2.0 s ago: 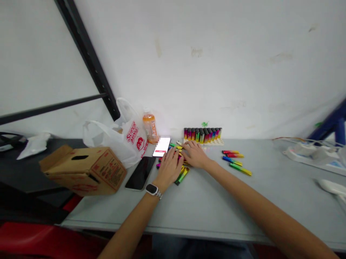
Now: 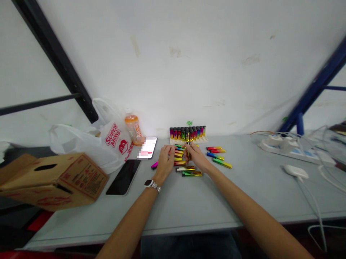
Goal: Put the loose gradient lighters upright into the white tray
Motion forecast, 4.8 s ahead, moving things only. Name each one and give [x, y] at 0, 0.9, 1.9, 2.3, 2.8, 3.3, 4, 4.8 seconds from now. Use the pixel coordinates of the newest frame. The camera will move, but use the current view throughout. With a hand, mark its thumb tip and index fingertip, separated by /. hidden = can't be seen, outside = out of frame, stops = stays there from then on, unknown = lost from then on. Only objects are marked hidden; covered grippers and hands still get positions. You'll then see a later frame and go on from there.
pink-gold gradient lighter: [188, 151] [189, 153] [176, 139] [172, 135] [171, 135] hidden hidden hidden
left hand: [173, 148]/[177, 149] [178, 151]/[180, 154] [176, 137]/[175, 135] [174, 132]/[175, 131] [171, 132]/[174, 131] [170, 138]/[174, 133] [174, 150]/[179, 150] [178, 151]/[182, 151]
right hand: [186, 145]/[185, 150] [188, 147]/[193, 159] unknown

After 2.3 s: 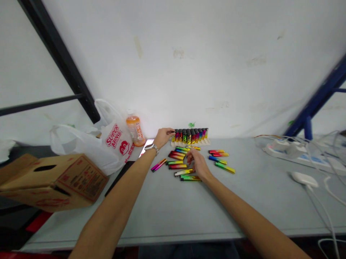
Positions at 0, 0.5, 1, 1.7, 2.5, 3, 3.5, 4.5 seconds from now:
crimson-gold gradient lighter: hidden hidden [191, 156] [187, 154] [194, 156] [194, 156] [187, 155] [182, 137]
left hand: [175, 134]/[176, 133] [173, 134]/[175, 133] [171, 140]/[175, 135] [175, 152]/[180, 152] [179, 154]/[184, 154] [182, 155]/[185, 155] [185, 150]/[183, 149] [181, 135]/[184, 135]
right hand: [193, 149]/[187, 157] [190, 150]/[187, 158] [192, 157]/[191, 155] [186, 146]/[186, 152] [188, 151]/[191, 161] [188, 153]/[189, 161] unknown

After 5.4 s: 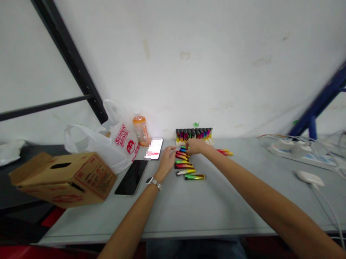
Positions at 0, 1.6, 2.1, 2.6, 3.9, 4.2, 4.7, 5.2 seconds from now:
blue-gold gradient lighter: [185, 150] [199, 154] [198, 154] [188, 148] [183, 136] stops
green-gold gradient lighter: [188, 148] [188, 148] [188, 148] [188, 148] [188, 148] [186, 149] [199, 147] [202, 153]
left hand: [174, 151]/[177, 149] [180, 149]/[183, 153] [185, 151]/[186, 152] [188, 146]/[187, 145] [173, 142]/[182, 133] [172, 153]/[179, 149] [176, 152]/[182, 153] [178, 154]/[184, 157]
right hand: [188, 153]/[187, 150] [192, 150]/[197, 161] [191, 151]/[194, 161] unknown

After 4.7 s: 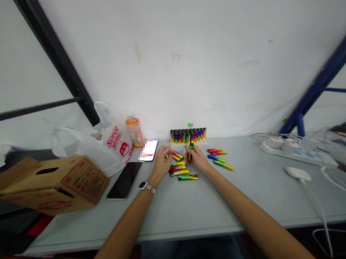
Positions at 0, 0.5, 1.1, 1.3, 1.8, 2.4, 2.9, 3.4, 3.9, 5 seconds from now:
green-gold gradient lighter: [191, 147] [195, 153] [195, 153] [195, 154] [188, 152] [185, 137] stops
silver-gold gradient lighter: [194, 147] [194, 147] [194, 147] [194, 147] [194, 147] [194, 147] [194, 147] [192, 146] [185, 152] [190, 157]
left hand: [169, 153]/[176, 154] [171, 155]/[177, 157] [172, 155]/[178, 158] [173, 155]/[178, 158] [188, 154]/[187, 152] [186, 136]/[186, 134] [184, 137]/[187, 136] [174, 147]/[183, 139] [169, 153]/[175, 152] [173, 153]/[178, 155]
right hand: [187, 150]/[187, 151] [189, 150]/[192, 159] stops

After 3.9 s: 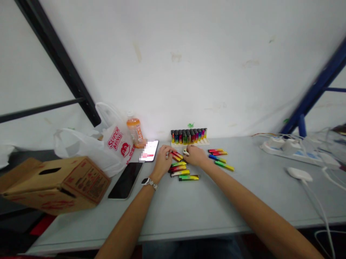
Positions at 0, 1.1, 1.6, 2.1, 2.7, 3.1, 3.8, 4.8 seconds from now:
silver-gold gradient lighter: [186, 153] [191, 157] [193, 154] [186, 152] [182, 138] [182, 138] hidden hidden
red-gold gradient lighter: [178, 154] [178, 154] [178, 154] [178, 154] [178, 154] [178, 154] [178, 154] [193, 153]
left hand: [169, 154]/[176, 152] [173, 153]/[178, 155] [173, 153]/[179, 155] [188, 153]/[186, 151] [183, 136]/[184, 134] [182, 137]/[184, 136] [165, 145]/[168, 141] [168, 147]/[171, 146]
right hand: [185, 155]/[187, 152] [188, 147]/[188, 155] [189, 151]/[191, 159] unknown

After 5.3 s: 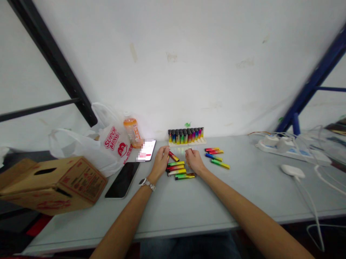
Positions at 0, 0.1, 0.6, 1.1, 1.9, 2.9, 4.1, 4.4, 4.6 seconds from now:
red-gold gradient lighter: [191, 153] [190, 152] [190, 153] [184, 157] [170, 137] stops
green-gold gradient lighter: [176, 163] [176, 163] [176, 163] [176, 163] [176, 163] [171, 161] [191, 151] stops
left hand: [168, 148]/[170, 148] [168, 148]/[170, 149] [172, 150]/[174, 149] [182, 151]/[182, 150] [172, 135]/[172, 134] [158, 149]/[164, 147] [170, 153]/[175, 154] stops
right hand: [185, 149]/[188, 157] [184, 149]/[187, 157] [184, 150]/[186, 158] [186, 145]/[183, 155] [189, 143]/[185, 151] [176, 166]/[175, 162] [186, 148]/[187, 156] [184, 147]/[187, 157] [186, 149]/[187, 156]

